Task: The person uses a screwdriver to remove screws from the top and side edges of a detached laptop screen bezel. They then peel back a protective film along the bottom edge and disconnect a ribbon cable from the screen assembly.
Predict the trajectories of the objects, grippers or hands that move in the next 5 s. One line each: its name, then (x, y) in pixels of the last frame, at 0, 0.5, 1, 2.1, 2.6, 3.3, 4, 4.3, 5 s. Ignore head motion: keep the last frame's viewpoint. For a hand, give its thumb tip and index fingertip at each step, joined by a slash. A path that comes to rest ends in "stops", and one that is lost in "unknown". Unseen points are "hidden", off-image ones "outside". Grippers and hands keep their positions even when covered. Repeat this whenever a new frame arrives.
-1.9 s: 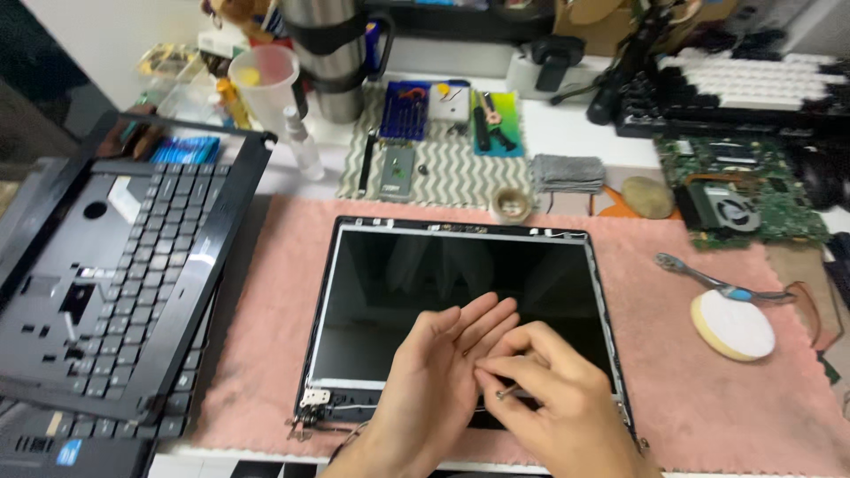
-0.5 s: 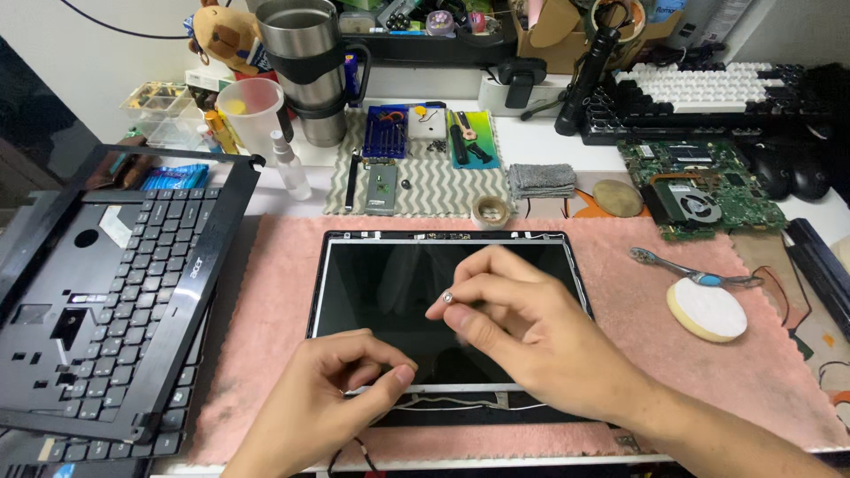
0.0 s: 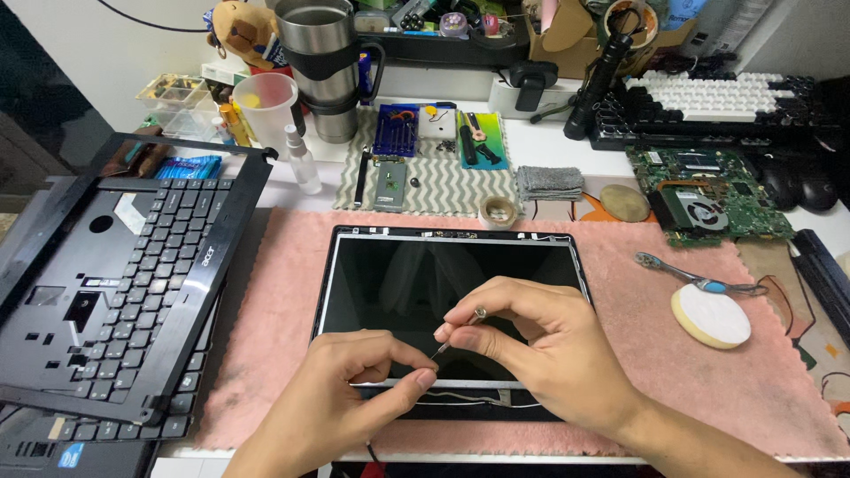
small silver precision screwdriver: (458, 333) (414, 335) (289, 370) hidden hidden hidden hidden hidden (336, 318)
left hand: (431, 376)/(429, 384) (385, 374)/(391, 370) (302, 392)/(309, 392) (306, 404)/(308, 418) (229, 332)/(266, 318) (246, 349)/(264, 306) (267, 345)/(258, 296) (239, 331)/(274, 302) (275, 343)/(287, 321)
right hand: (450, 337)/(448, 327) (417, 338)/(407, 324) (295, 372)/(288, 367) (290, 400)/(280, 397) (279, 406)/(328, 385) (292, 398)/(308, 413) (310, 398)/(319, 380) (297, 396)/(281, 381) (345, 321)/(329, 322)

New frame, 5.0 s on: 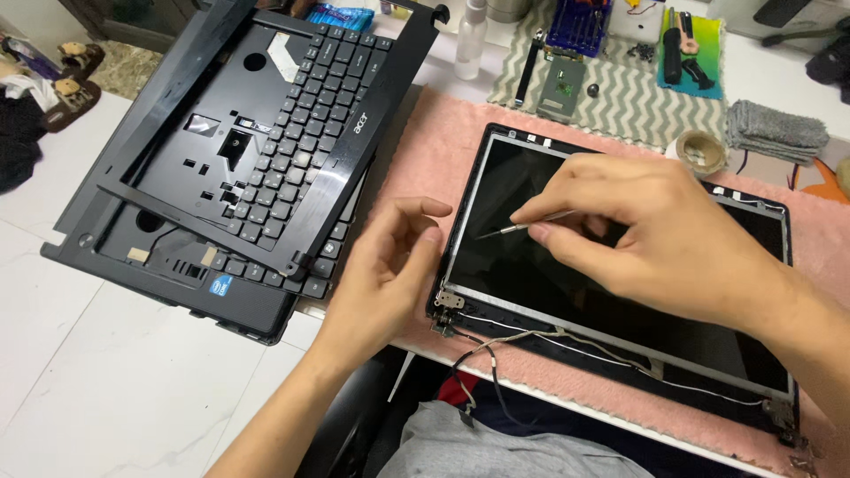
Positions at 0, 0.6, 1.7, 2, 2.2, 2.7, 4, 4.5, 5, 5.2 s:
small silver precision screwdriver: (525, 226) (523, 256) (500, 263) (483, 258) (477, 266) (470, 272) hidden hidden hidden (630, 258)
left hand: (434, 234)/(449, 214) (476, 303)/(464, 292) (474, 278)/(464, 277) (433, 293)/(468, 295) (416, 303)/(462, 300) (415, 307)/(461, 303) (395, 320)/(427, 332) (393, 327)/(426, 333) (401, 317)/(428, 326) (445, 330)/(442, 336)
right hand: (536, 232)/(514, 228) (519, 262)/(513, 254) (487, 281)/(486, 265) (469, 279)/(473, 267) (466, 287)/(469, 278) (463, 293)/(462, 286) (438, 327)/(495, 285) (442, 320)/(495, 296) (449, 311)/(507, 296) (629, 270)/(627, 264)

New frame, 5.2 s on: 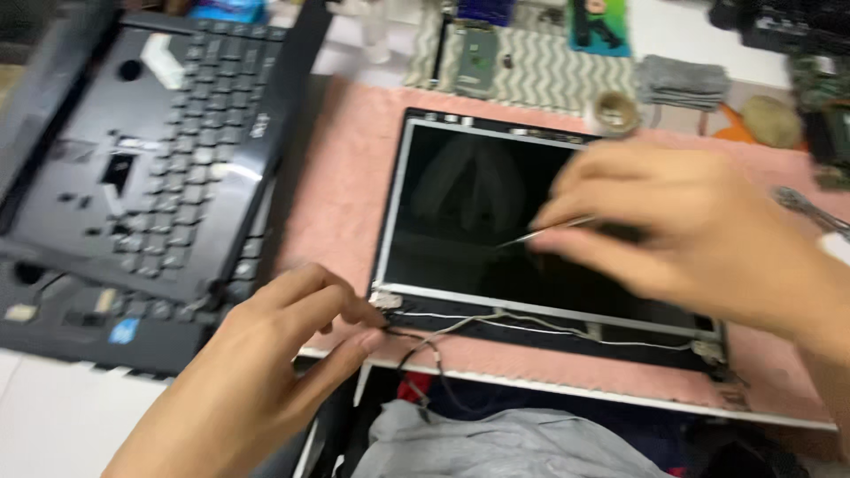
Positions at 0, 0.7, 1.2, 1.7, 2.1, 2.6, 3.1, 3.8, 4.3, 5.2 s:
small silver precision screwdriver: (545, 232) (822, 315) (830, 315) stops
grey display cable: (497, 317) (566, 326) (580, 329) (575, 331) (574, 334) (565, 337) (581, 334) (581, 335) (577, 332) (506, 311)
left hand: (373, 336)/(375, 341) (555, 337)/(554, 319) (574, 325)/(566, 322) (576, 328)/(566, 328) (556, 345)/(568, 324) (569, 354)/(575, 331) (572, 346)/(577, 328) (583, 341)/(585, 329) (565, 348)/(574, 326) (487, 326)/(474, 311)
right hand: (546, 244)/(545, 237) (829, 328)/(834, 319) (628, 359)/(613, 336) (613, 343)/(597, 336) (610, 346)/(594, 337) (624, 373)/(579, 336) (616, 373)/(611, 347) (608, 381)/(589, 359) (607, 364)/(609, 367) (548, 333)/(539, 316)

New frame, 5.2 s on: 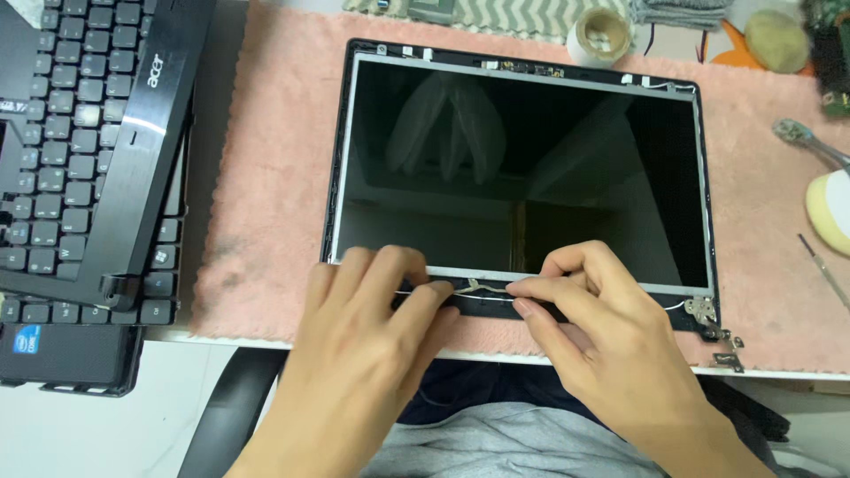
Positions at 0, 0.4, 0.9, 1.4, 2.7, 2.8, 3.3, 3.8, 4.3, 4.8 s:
grey display cable: (475, 287) (472, 291) (471, 294) (463, 296) (451, 287) (447, 290) (441, 288) (446, 293) stops
left hand: (452, 309)/(437, 292) (414, 307)/(434, 298) (413, 295)/(430, 302) (420, 310)/(427, 305) (362, 263)/(370, 245) (367, 266)/(361, 246) (332, 364)/(325, 328) (320, 318)/(326, 301) (327, 323)/(331, 281) (334, 327)/(332, 285)
right hand: (523, 309)/(513, 289) (526, 310)/(507, 299) (534, 313)/(512, 297) (511, 327)/(481, 303) (476, 314)/(476, 289) (473, 310)/(469, 292) (475, 310)/(476, 287) (479, 302)/(473, 288) (490, 311)/(477, 293) (504, 327)/(477, 293)

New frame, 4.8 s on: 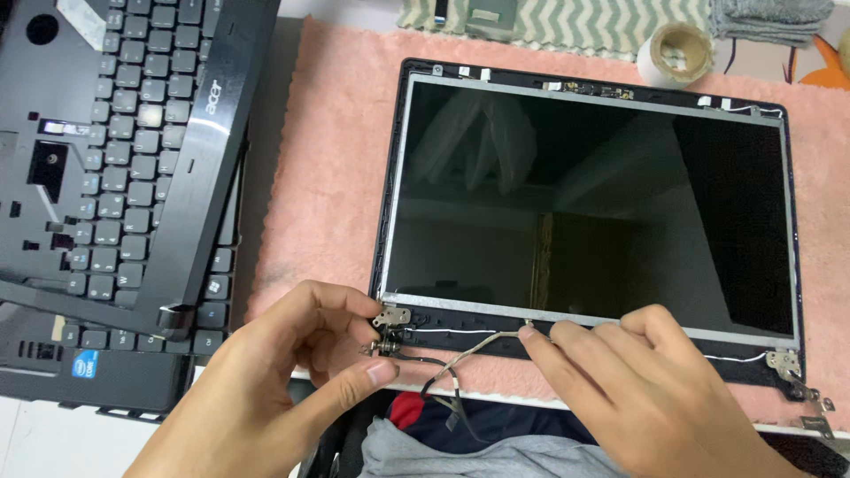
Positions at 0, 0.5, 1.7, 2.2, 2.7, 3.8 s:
grey display cable: (505, 333) (509, 336) (513, 335) (502, 330) (503, 333) (538, 343)
left hand: (383, 368)/(380, 321) (381, 369)/(375, 324) (384, 368)/(368, 328) (386, 367)/(370, 327) (388, 367)/(368, 329) (512, 339)/(498, 341)
right hand: (561, 377)/(532, 335) (579, 370)/(531, 335) (536, 364)/(536, 333) (535, 357)/(531, 335) (534, 365)/(542, 348) (593, 375)/(585, 331)

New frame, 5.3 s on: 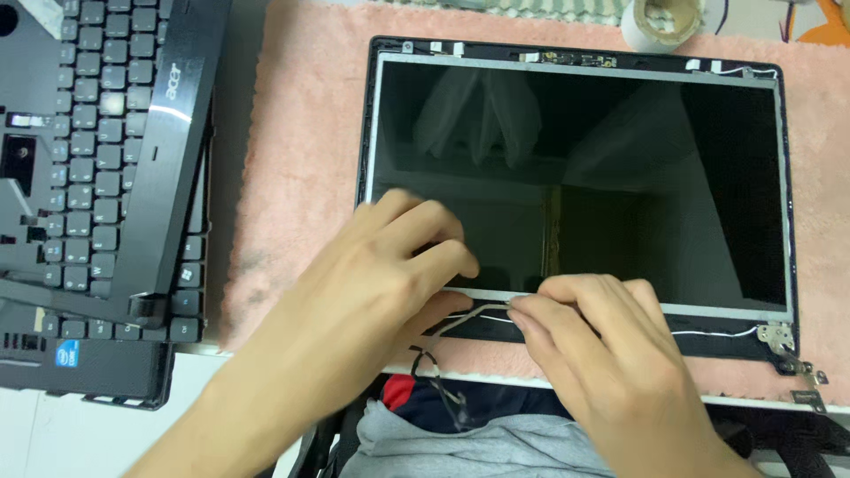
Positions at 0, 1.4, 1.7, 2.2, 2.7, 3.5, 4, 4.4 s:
grey display cable: (489, 307) hidden hidden hidden (504, 309) (509, 317) stops
left hand: (464, 295)/(465, 279) (450, 317)/(461, 363) (482, 317)/(463, 355) (536, 344)/(455, 362) (452, 302)/(437, 351) (514, 306)/(445, 364) (550, 381)/(440, 358) (485, 329)/(438, 329)
right hand: (522, 328)/(521, 302) (525, 316)/(527, 316) (523, 342)/(523, 322) (521, 328)/(527, 307) (524, 318)/(522, 295) (524, 314)/(530, 315) (517, 347)/(521, 322) (549, 347)/(549, 314)

